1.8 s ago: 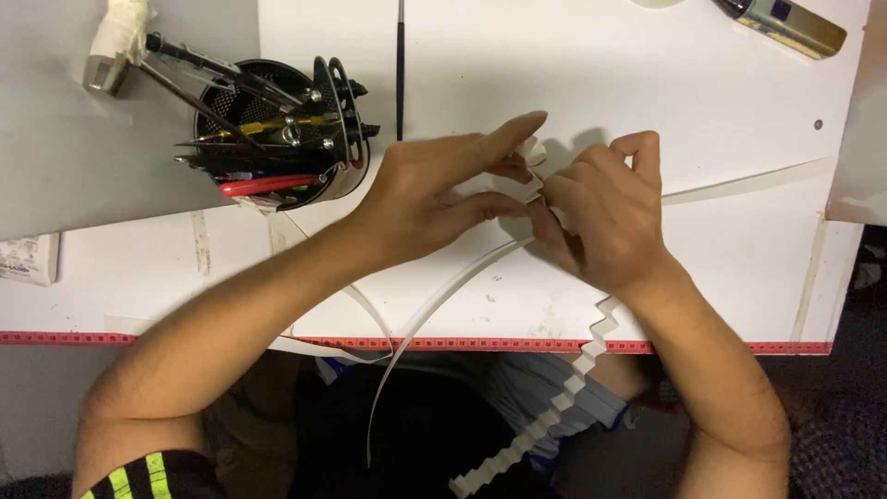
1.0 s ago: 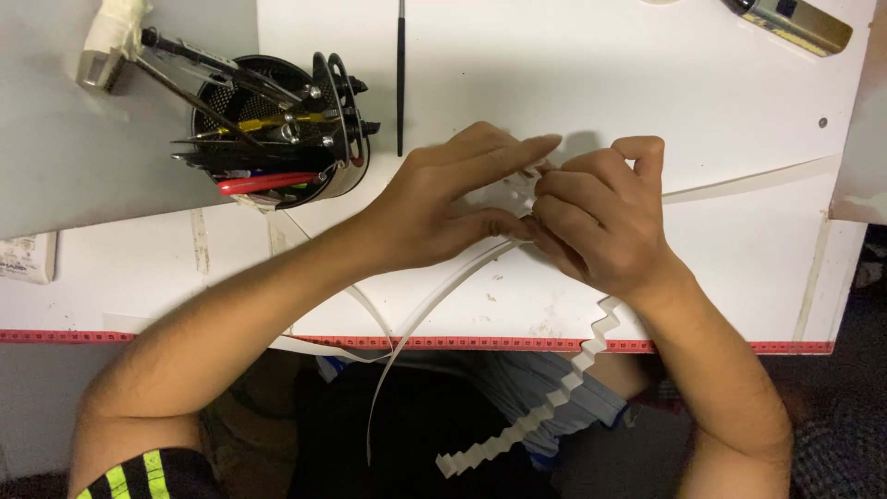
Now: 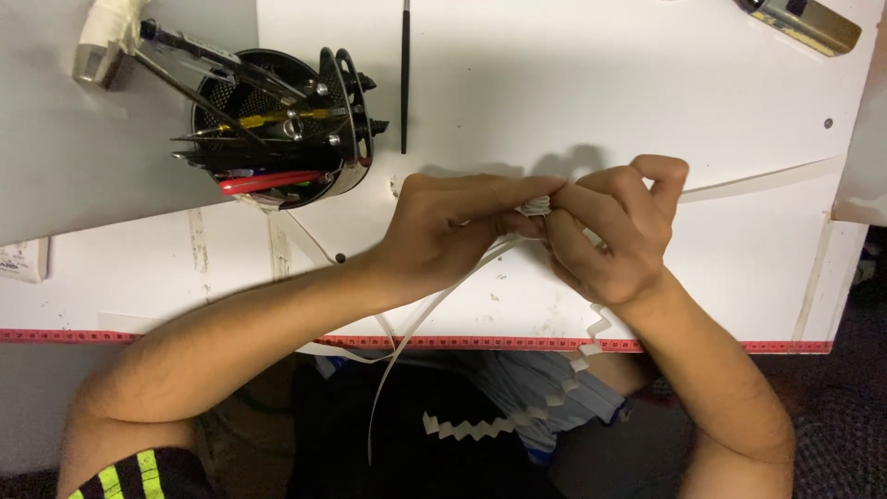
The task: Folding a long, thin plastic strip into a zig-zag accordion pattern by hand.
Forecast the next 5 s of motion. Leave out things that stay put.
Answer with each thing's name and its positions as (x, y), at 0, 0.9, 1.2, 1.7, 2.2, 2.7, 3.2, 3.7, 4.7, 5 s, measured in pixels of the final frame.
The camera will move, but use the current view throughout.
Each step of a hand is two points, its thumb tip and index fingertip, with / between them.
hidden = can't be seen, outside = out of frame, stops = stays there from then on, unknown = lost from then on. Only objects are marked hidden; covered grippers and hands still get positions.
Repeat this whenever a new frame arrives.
white zig-zag folded plastic strip: (597, 319) (600, 318) (591, 318) (571, 322) (571, 313) (568, 315) (562, 299) (550, 291) (559, 296) (557, 286)
left hand: (521, 213)/(552, 185) (508, 191)/(536, 193) (503, 173)/(518, 183) (521, 196)/(532, 210) (529, 205)/(551, 196) (480, 172)/(523, 174) (492, 165)/(519, 172) (510, 181)/(538, 176) (514, 182)/(542, 172) (496, 139)/(518, 123)
right hand: (559, 195)/(565, 229) (528, 200)/(523, 182) (536, 199)/(544, 223) (525, 212)/(560, 257) (541, 205)/(576, 252) (528, 205)/(534, 225) (531, 202)/(527, 218) (522, 191)/(542, 216) (517, 188)/(524, 220) (528, 197)/(508, 198)

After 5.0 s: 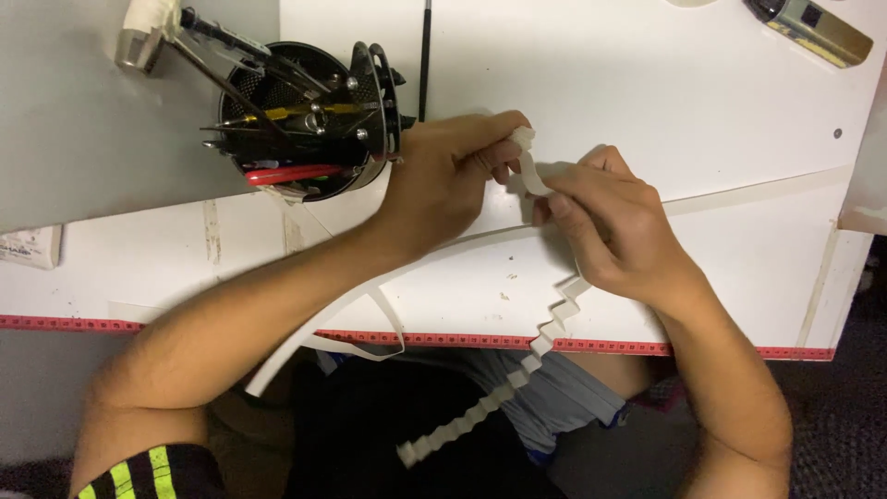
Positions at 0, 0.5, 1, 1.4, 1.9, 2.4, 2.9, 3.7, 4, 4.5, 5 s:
left hand: (514, 139)/(537, 124) (521, 163)/(546, 169) (524, 169)/(550, 176) (529, 167)/(557, 177) (539, 179)/(565, 175) (531, 176)/(553, 165) (520, 161)/(547, 152) (515, 176)/(544, 185) (521, 179)/(547, 185) (537, 192)/(553, 174) (521, 165)/(538, 151)
right hand: (545, 197)/(524, 198) (526, 202)/(528, 211) (539, 199)/(549, 216) (538, 195)/(543, 214) (542, 188)/(542, 212) (544, 203)/(540, 225) (540, 203)/(535, 225) (532, 199)/(537, 231) (528, 199)/(539, 234) (541, 194)/(546, 227) (544, 198)/(531, 212)

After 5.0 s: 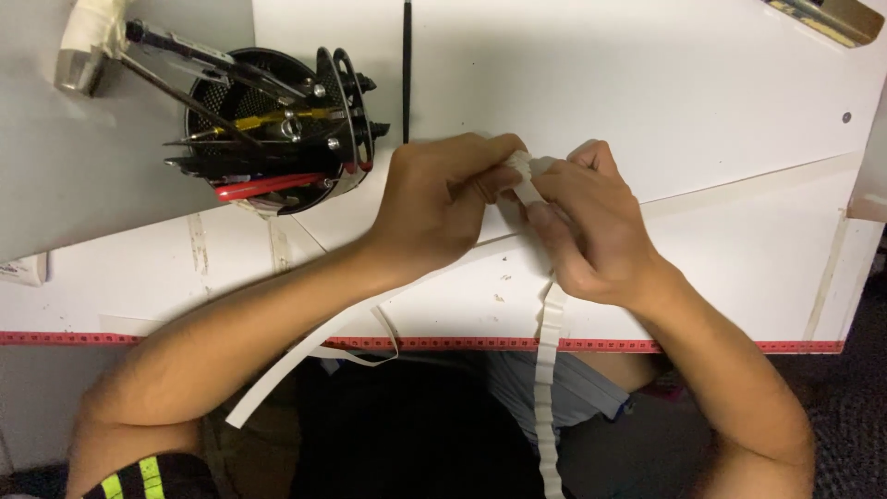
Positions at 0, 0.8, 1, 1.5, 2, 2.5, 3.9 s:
white zig-zag folded plastic strip: (554, 291) (536, 294) (535, 289) (535, 289) (537, 287) (548, 285) (583, 293)
left hand: (509, 164)/(527, 149) (521, 176)/(544, 165) (524, 183)/(544, 172) (538, 189)/(557, 171) (533, 198)/(555, 179) (542, 207)/(565, 177) (558, 280)/(582, 293)
right hand: (535, 198)/(523, 212) (519, 209)/(518, 235) (518, 209)/(522, 238) (518, 208)/(547, 250) (529, 210)/(560, 254) (529, 208)/(568, 248) (553, 174)/(527, 174)

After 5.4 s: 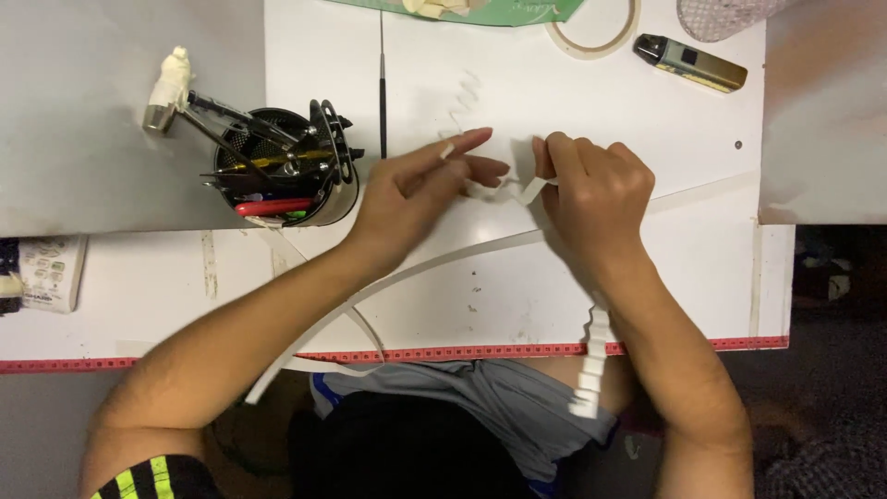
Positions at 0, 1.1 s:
white zig-zag folded plastic strip: (538, 187) (636, 139)
left hand: (467, 171)/(489, 144) (460, 165)/(467, 150)
right hand: (560, 145)/(551, 157) (684, 82)/(704, 107)

